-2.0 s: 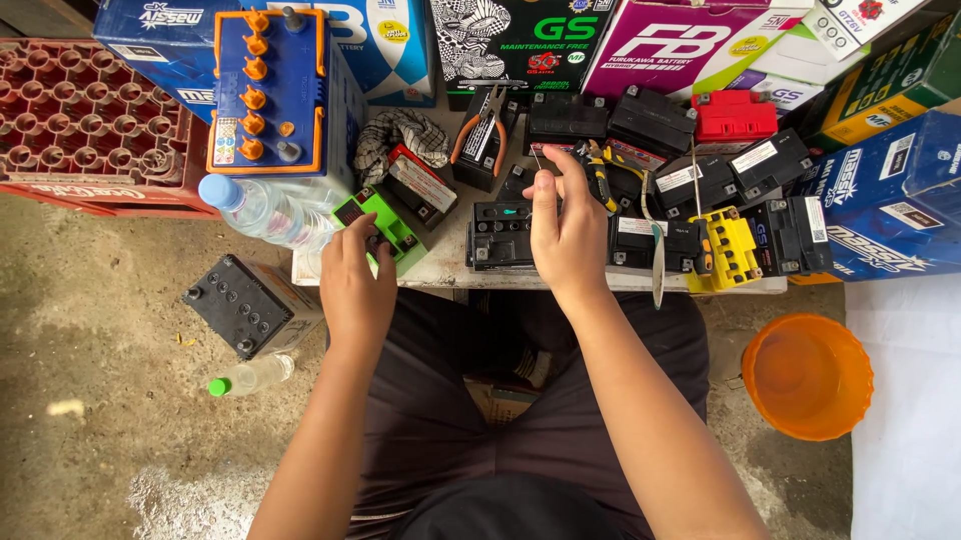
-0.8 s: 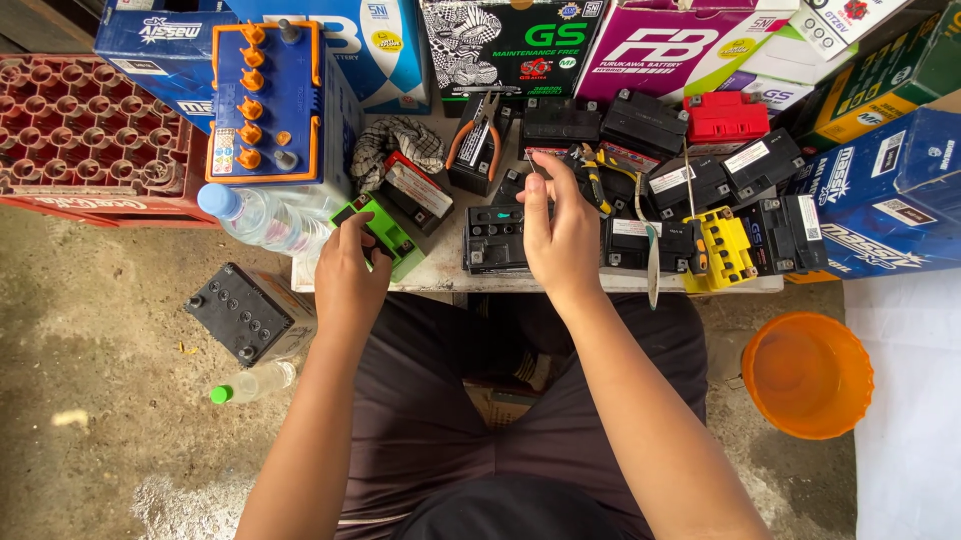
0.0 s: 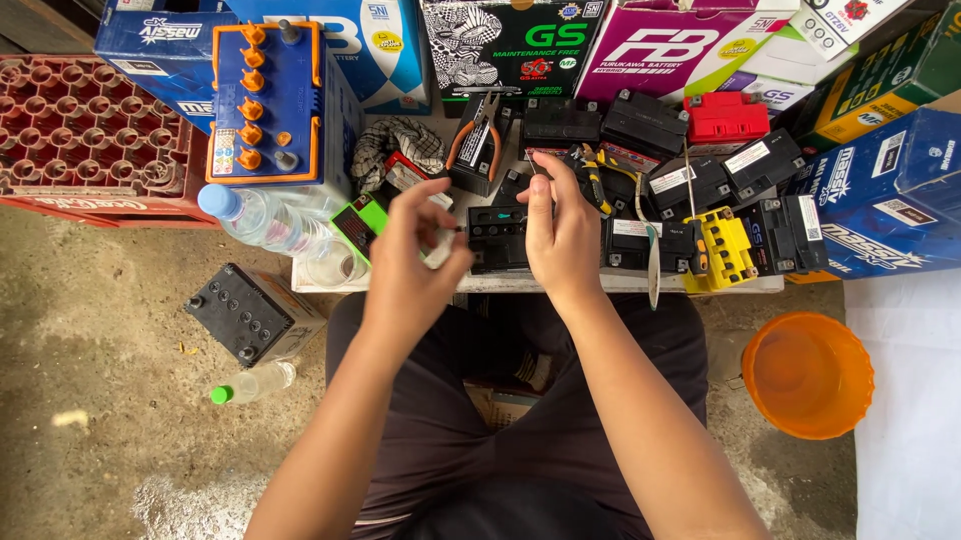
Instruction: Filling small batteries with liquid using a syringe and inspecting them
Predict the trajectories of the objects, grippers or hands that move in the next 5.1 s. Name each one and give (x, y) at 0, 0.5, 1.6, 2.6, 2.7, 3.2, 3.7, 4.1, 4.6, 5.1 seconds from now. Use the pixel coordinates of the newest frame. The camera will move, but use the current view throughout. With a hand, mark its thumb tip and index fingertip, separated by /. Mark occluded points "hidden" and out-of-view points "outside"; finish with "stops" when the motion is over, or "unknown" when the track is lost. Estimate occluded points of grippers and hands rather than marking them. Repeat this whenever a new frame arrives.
left hand: (460, 245)/(443, 181) (507, 241)/(511, 183) (499, 242)/(522, 214) (507, 249)/(528, 221) (506, 251)/(530, 231) (502, 252)/(514, 228) (483, 283)/(456, 237) (386, 254)/(366, 235) (369, 241)/(367, 230) (400, 232)/(395, 218)

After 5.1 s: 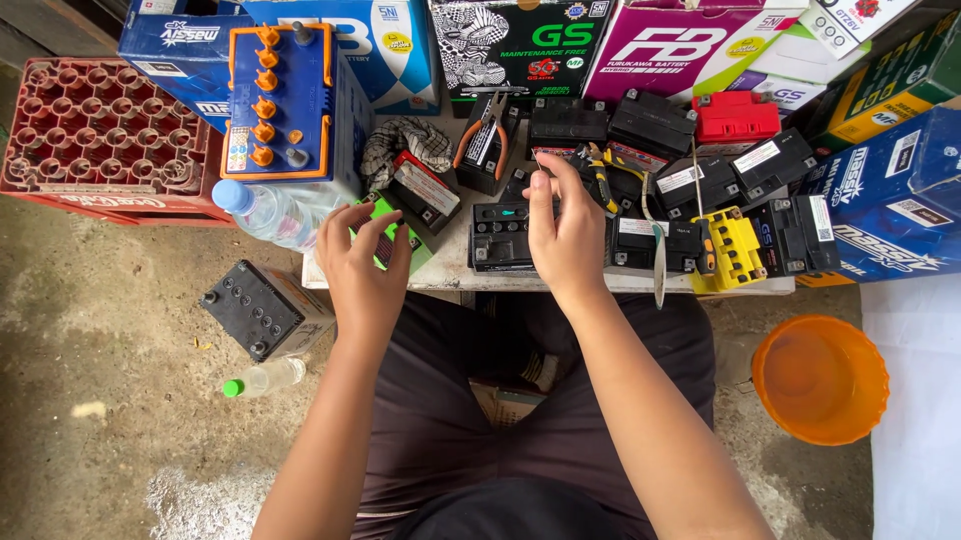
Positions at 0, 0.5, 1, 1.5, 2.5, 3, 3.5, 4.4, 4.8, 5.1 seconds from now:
left hand: (404, 229)/(399, 215) (505, 282)/(507, 269) (527, 297)/(528, 278) (509, 234)/(483, 184) (501, 234)/(489, 194) stops
right hand: (538, 178)/(536, 160) (508, 277)/(515, 254) (531, 287)/(531, 278) (568, 232)/(573, 217) (568, 235)/(568, 221) (564, 233)/(563, 221) (561, 228)/(563, 220) (557, 226)/(562, 223) stops

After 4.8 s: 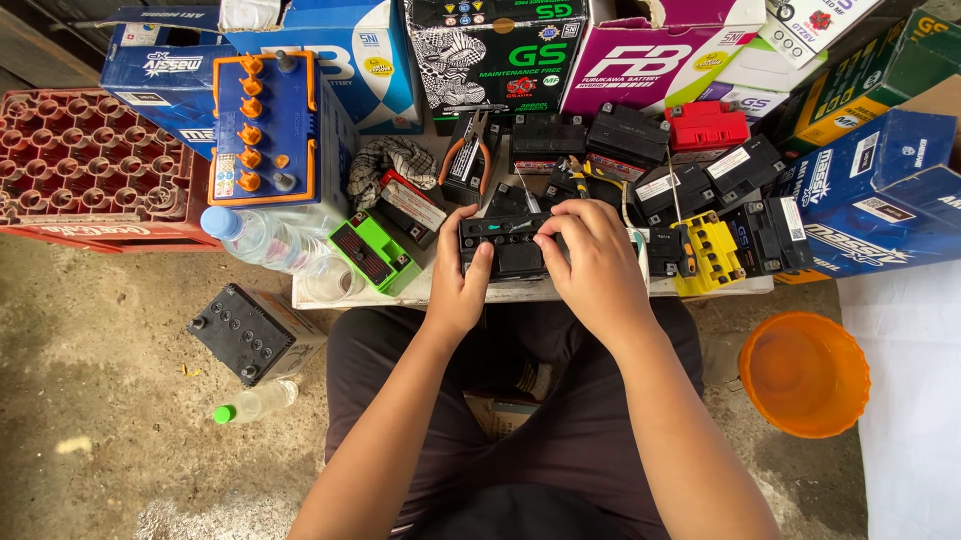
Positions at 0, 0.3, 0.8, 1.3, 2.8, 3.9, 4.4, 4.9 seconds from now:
left hand: (490, 247)/(475, 210) (489, 248)/(474, 210) (492, 248)/(476, 209) (492, 248)/(476, 209) (491, 251)/(477, 211) (490, 249)/(474, 209) (491, 247)/(474, 209) (487, 262)/(454, 209)
right hand: (539, 236)/(547, 234) (538, 238)/(548, 238) (540, 238)/(537, 232) (544, 232)/(551, 229) (544, 233)/(549, 231) (568, 266)/(542, 235) (568, 277)/(541, 236) (509, 211)/(523, 184)

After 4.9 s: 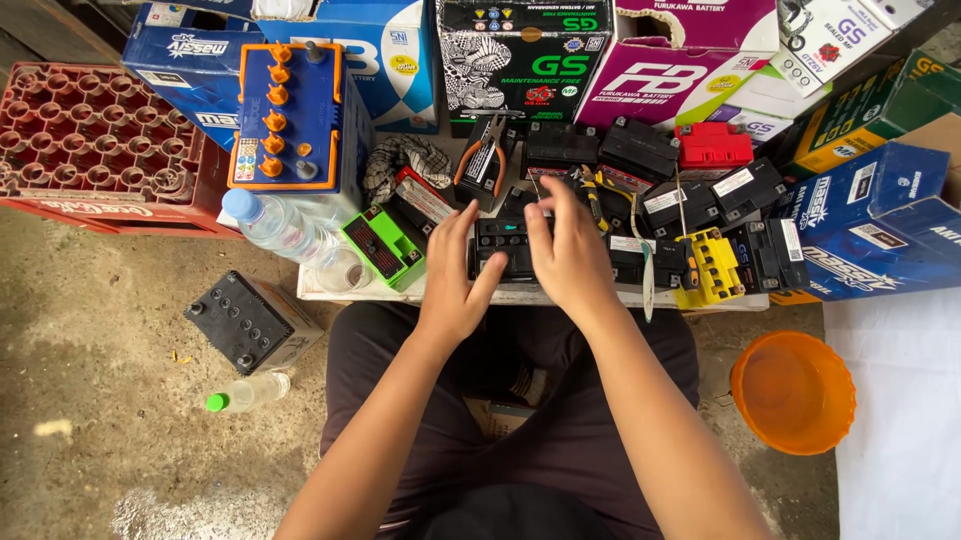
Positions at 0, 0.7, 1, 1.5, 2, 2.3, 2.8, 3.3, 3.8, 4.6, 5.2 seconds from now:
left hand: (504, 258)/(475, 204) (375, 253)/(354, 226) (369, 250)/(367, 235) (375, 249)/(375, 239) (524, 244)/(530, 231) (538, 242)/(547, 233) (541, 245)/(549, 222) (534, 248)/(543, 221) (536, 261)/(540, 241) (531, 258)/(538, 239) (532, 254)/(535, 229)
right hand: (530, 209)/(544, 183) (532, 202)/(546, 176) (532, 202)/(546, 177) (579, 216)/(578, 184) (568, 273)/(582, 241) (558, 275)/(574, 245) (558, 275)/(554, 233) (559, 276)/(550, 227) (567, 277)/(543, 228) (560, 252)/(542, 220) (551, 235)/(547, 224)

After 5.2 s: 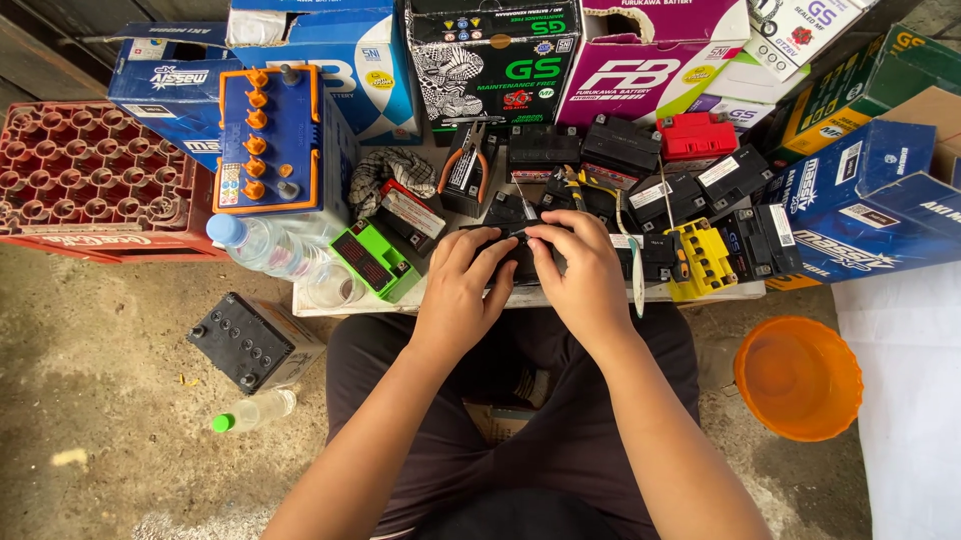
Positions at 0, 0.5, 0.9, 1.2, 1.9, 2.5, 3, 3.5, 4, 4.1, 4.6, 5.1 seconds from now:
small black battery with teal mark and red-white warning label: (514, 255) (516, 254) (517, 252) (520, 251) (514, 251) (509, 252) (518, 284) (544, 337) (543, 355) (546, 362) (569, 389) (572, 393)
left hand: (514, 260)/(515, 236) (511, 253)/(512, 236) (511, 246)/(513, 235) (513, 255)/(518, 237) (521, 265)/(521, 241) (499, 296)/(466, 209) (502, 309)/(477, 254) (508, 355)/(513, 319) (507, 359)/(507, 279) (485, 349)/(510, 293) (548, 428)/(537, 343) (552, 437)/(542, 365)
right hand: (533, 241)/(528, 230) (535, 246)/(535, 234) (537, 248)/(532, 237) (540, 248)/(529, 235) (542, 258)/(528, 240) (521, 294)/(538, 202) (528, 301)/(549, 245) (592, 273)/(557, 276) (569, 360)/(575, 310) (570, 368)/(580, 321) (591, 412)/(618, 339) (596, 422)/(622, 354)

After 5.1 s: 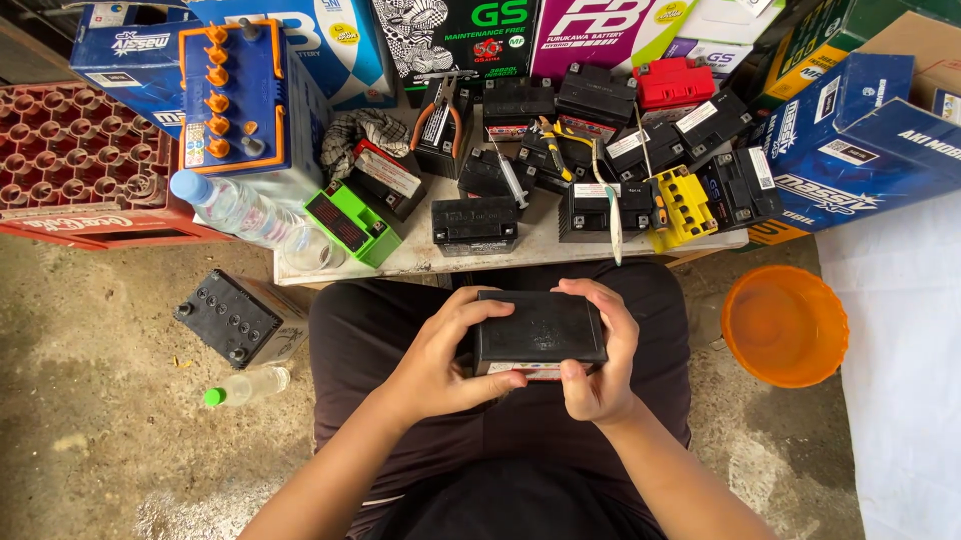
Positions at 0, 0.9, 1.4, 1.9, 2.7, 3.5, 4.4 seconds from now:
small black battery with teal mark and red-white warning label: (539, 333) (535, 322) (511, 301) (483, 285) (493, 283) (517, 307) (519, 317)
left hand: (521, 379)/(509, 307) (518, 365)/(510, 292) (498, 330)/(486, 268) (455, 267)/(465, 255) (469, 286)/(464, 234) (490, 360)/(458, 239) (493, 365)/(479, 241)
right hand: (565, 362)/(589, 292) (557, 347)/(585, 284) (531, 297)/(558, 231) (541, 286)/(519, 255) (519, 292)/(545, 221) (526, 353)/(547, 265) (526, 368)/(542, 279)

